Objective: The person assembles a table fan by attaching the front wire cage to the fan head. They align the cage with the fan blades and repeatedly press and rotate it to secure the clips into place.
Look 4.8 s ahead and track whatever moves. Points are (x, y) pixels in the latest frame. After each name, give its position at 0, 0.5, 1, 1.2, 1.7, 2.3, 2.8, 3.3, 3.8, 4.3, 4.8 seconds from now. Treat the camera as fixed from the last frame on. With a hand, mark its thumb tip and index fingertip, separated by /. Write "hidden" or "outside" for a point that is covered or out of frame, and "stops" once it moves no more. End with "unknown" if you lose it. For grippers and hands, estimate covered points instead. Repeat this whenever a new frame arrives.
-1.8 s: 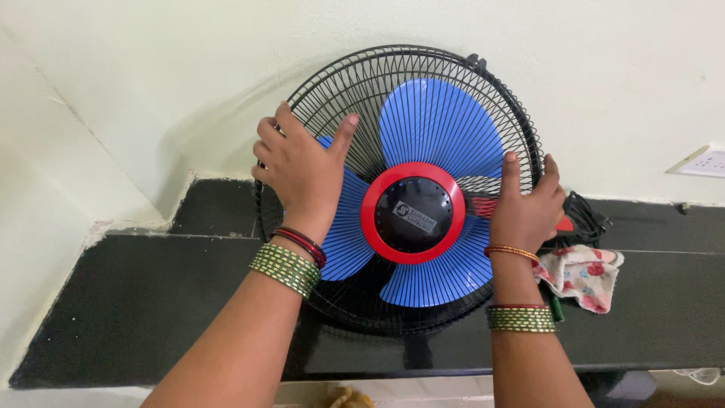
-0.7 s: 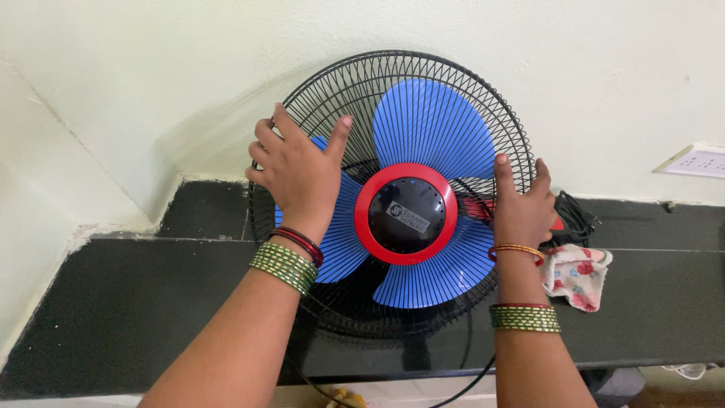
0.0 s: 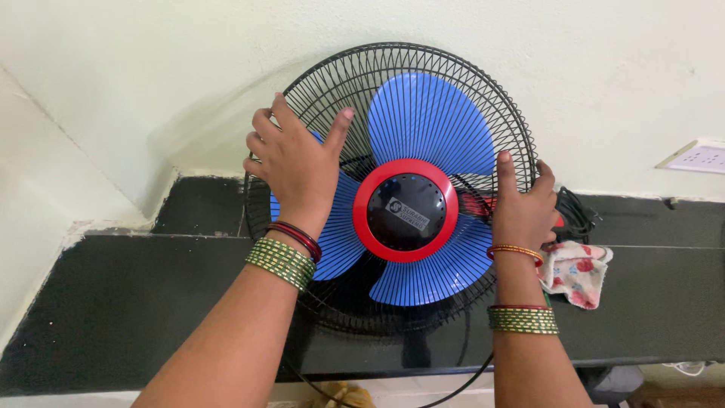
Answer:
front wire fan cage with red and black hub: (406, 210) (404, 210) (402, 210) (402, 210) (400, 211) (397, 212) (396, 216) (387, 205) (380, 200) (386, 207) (386, 205)
left hand: (352, 113)/(276, 100) (350, 113)/(274, 100) (349, 113)/(274, 99) (349, 113)/(274, 99) (346, 111)/(273, 100) (371, 118)/(338, 81) (390, 123)/(339, 79) (359, 119)/(298, 80) (340, 119)/(309, 82) (405, 167)/(414, 115) (407, 163)/(412, 115)
right hand: (501, 155)/(543, 165) (501, 155)/(544, 165) (500, 156)/(543, 167) (499, 156)/(541, 166) (498, 159)/(536, 169) (495, 159)/(534, 168) (493, 163)/(533, 173) (474, 134)/(525, 136) (454, 116)/(506, 111) (456, 118)/(503, 104) (486, 116)/(513, 116)

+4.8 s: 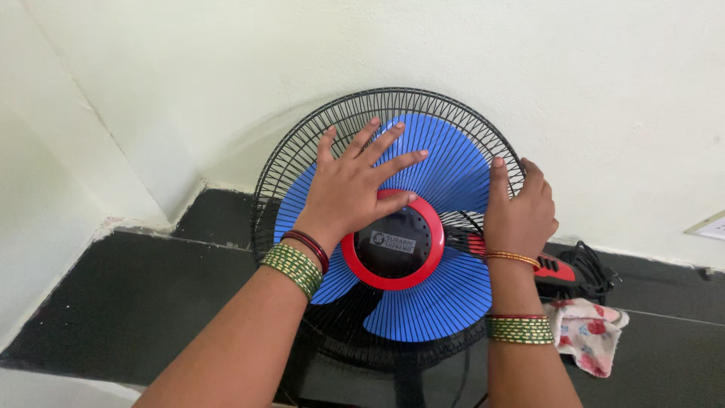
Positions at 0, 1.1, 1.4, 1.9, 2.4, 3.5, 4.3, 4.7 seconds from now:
left hand: (414, 200)/(422, 155) (422, 195)/(424, 149) (359, 129)/(315, 101) (357, 145)/(315, 109) (346, 154)/(296, 124) (326, 146)/(274, 129) (328, 130)/(280, 122) (326, 131)/(283, 132)
right hand: (497, 161)/(526, 163) (507, 165)/(538, 166) (520, 177)/(538, 168) (513, 190)/(541, 187) (508, 194)/(531, 206) (502, 161)/(535, 170) (502, 156)/(530, 163) (521, 172)/(537, 166)

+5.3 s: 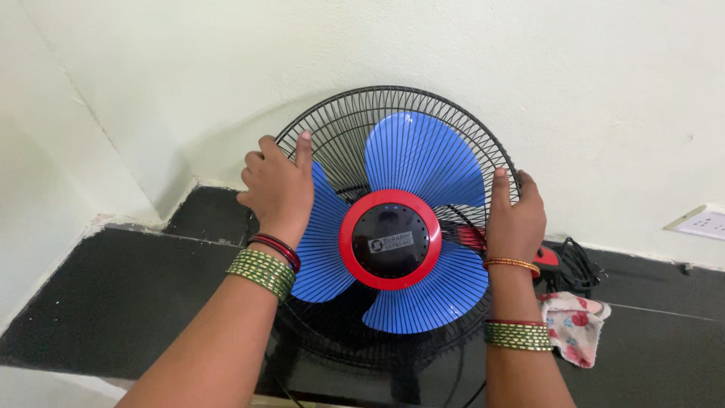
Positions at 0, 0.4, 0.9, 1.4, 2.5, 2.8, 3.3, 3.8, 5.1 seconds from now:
left hand: (308, 138)/(272, 147) (300, 146)/(269, 164) (293, 148)/(266, 170) (292, 148)/(268, 169) (394, 188)/(390, 147) (373, 183)/(375, 148) (353, 174)/(310, 145) (351, 176)/(283, 149) (329, 162)/(265, 163)
right hand: (500, 171)/(522, 174) (491, 159)/(512, 160) (481, 155)/(502, 157) (481, 153)/(503, 155) (493, 175)/(513, 186) (501, 172)/(519, 184) (506, 184)/(514, 181) (498, 192)/(522, 196) (491, 167)/(514, 166)

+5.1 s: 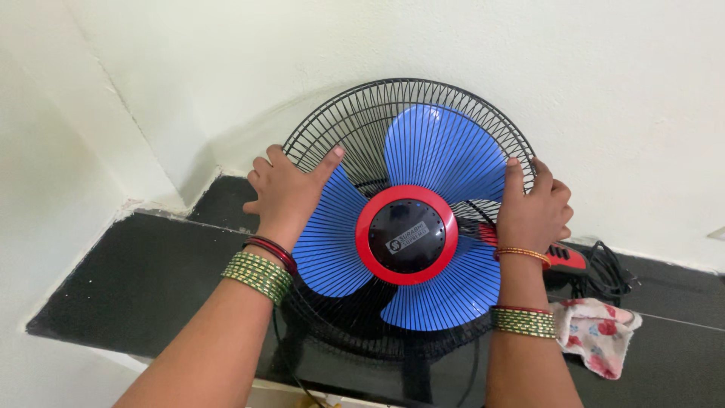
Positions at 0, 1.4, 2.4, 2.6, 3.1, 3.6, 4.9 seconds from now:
left hand: (343, 155)/(280, 155) (339, 141)/(286, 155) (335, 137)/(286, 141) (333, 139)/(284, 143) (335, 139)/(283, 140) (333, 137)/(289, 131) (303, 143)/(278, 152)
right hand: (511, 163)/(536, 163) (507, 142)/(533, 144) (532, 180)/(555, 189) (529, 176)/(551, 186) (523, 176)/(545, 187) (522, 174)/(542, 185) (503, 161)/(537, 158)

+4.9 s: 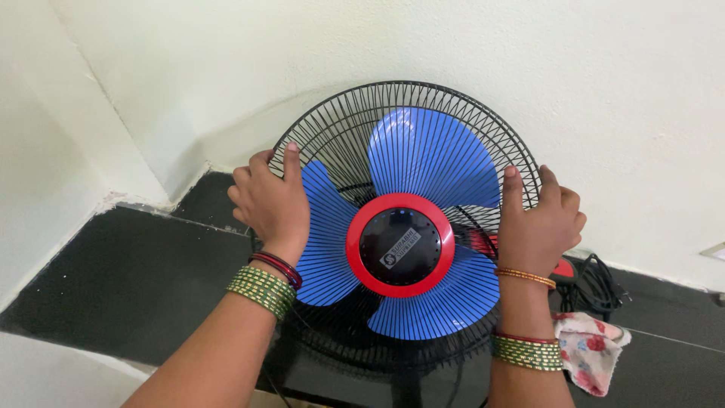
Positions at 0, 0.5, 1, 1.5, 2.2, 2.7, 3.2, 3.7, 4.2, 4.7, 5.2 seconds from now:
left hand: (295, 147)/(269, 155) (318, 138)/(290, 113) (348, 132)/(296, 119) (341, 135)/(292, 124) (341, 140)/(292, 133) (347, 138)/(293, 130) (344, 127)/(313, 102) (332, 139)/(305, 117) (330, 144)/(300, 140) (340, 145)/(302, 143) (331, 138)/(288, 138)
right hand: (508, 174)/(543, 171) (508, 169)/(538, 169) (525, 179)/(548, 171) (533, 196)/(554, 201) (534, 195)/(556, 204) (535, 194)/(551, 203) (539, 197)/(557, 200) (528, 189)/(550, 192) (518, 189)/(540, 192) (522, 216)/(555, 229) (534, 201)/(563, 224)

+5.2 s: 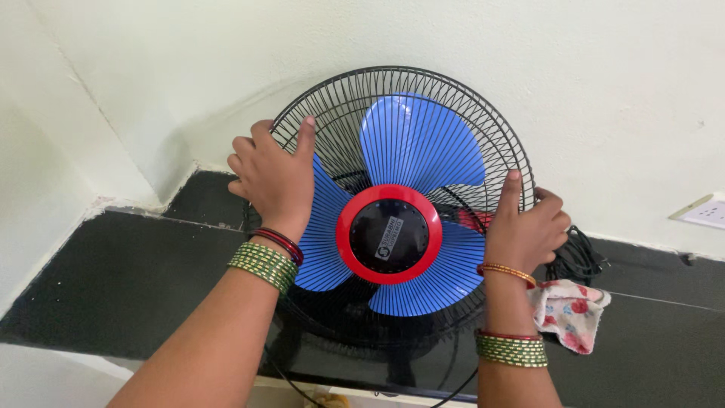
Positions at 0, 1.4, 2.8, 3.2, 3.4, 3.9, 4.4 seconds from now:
right hand: (512, 176)/(540, 197) (503, 166)/(527, 187) (503, 166)/(528, 179) (503, 167)/(522, 178) (502, 164)/(523, 176) (505, 164)/(519, 176) (509, 160)/(522, 170)

